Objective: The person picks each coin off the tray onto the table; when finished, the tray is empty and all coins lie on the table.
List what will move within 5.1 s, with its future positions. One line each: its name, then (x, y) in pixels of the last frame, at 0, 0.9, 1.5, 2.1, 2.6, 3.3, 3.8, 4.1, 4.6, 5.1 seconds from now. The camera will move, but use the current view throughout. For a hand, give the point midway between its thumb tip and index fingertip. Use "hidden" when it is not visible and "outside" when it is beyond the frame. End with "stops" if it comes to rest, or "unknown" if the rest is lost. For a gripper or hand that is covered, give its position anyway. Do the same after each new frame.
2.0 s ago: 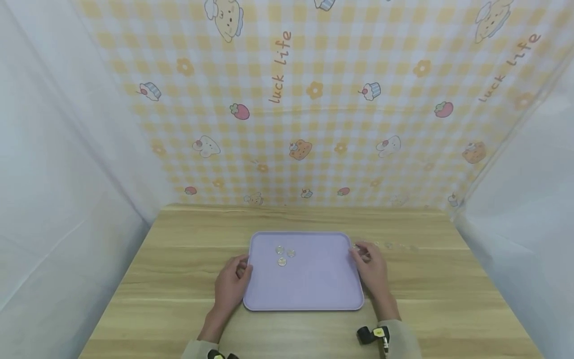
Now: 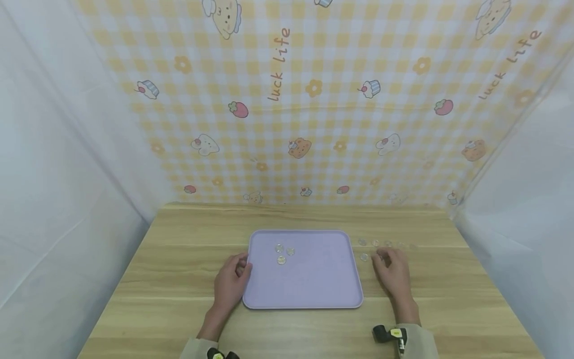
right hand: (374, 256) (365, 253) (340, 253) (305, 251) (285, 253) (289, 255) (290, 256) (292, 256) (287, 256) (285, 258)

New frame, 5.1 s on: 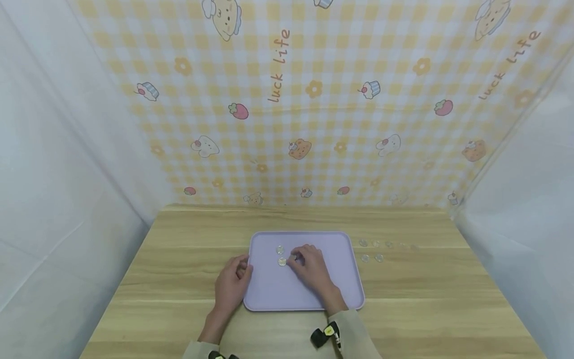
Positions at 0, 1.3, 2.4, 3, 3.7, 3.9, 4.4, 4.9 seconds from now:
silver coin: (289, 258) (305, 252) (354, 249) (370, 250) (391, 254) stops
right hand: (286, 259) (301, 254) (351, 251) (367, 251) (392, 253) stops

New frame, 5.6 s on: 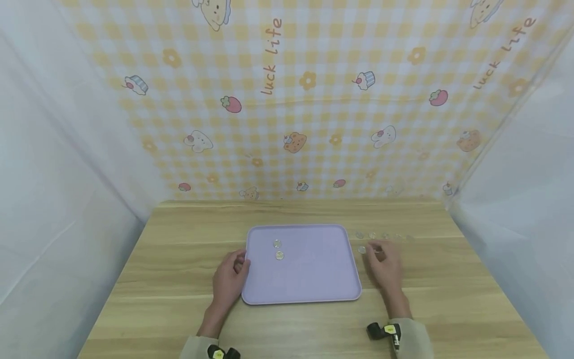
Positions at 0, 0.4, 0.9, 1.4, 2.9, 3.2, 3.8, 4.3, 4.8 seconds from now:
right hand: (367, 247) (353, 250) (337, 254) (323, 252) (275, 256) (276, 256) (278, 256) (274, 258) (274, 258)

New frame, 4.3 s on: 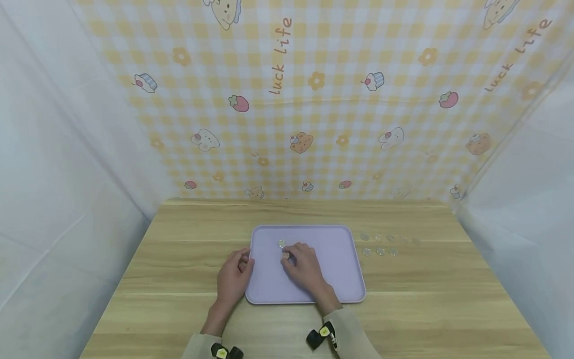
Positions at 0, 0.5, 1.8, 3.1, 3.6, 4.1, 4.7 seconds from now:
shiny pale gold coin: (285, 255) (283, 255) (307, 244) (371, 244) (405, 246) (405, 250) (404, 252)
right hand: (279, 257) (278, 258) (303, 247) (372, 242) (411, 245) (408, 251) (406, 252)

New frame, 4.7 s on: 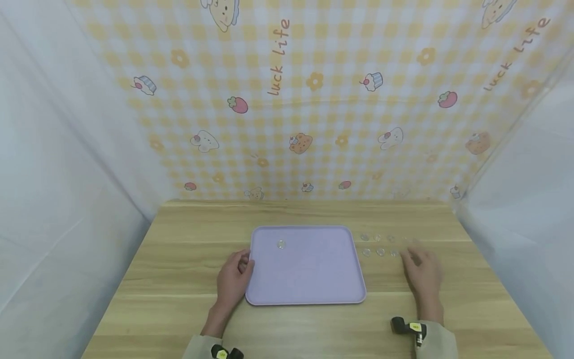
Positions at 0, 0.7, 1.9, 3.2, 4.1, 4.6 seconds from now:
right hand: (406, 252) (408, 252) (345, 253) (274, 243) (280, 249) (282, 251)

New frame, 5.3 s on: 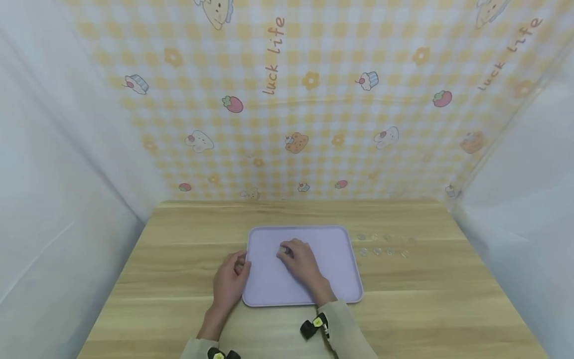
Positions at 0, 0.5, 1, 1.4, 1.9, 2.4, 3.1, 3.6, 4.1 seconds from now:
shiny silver coin: (282, 249) (295, 248) (318, 242) (356, 239) (390, 246) (417, 253) stops
right hand: (275, 252) (288, 250) (313, 243) (352, 241) (393, 246) (421, 255) (414, 254) stops

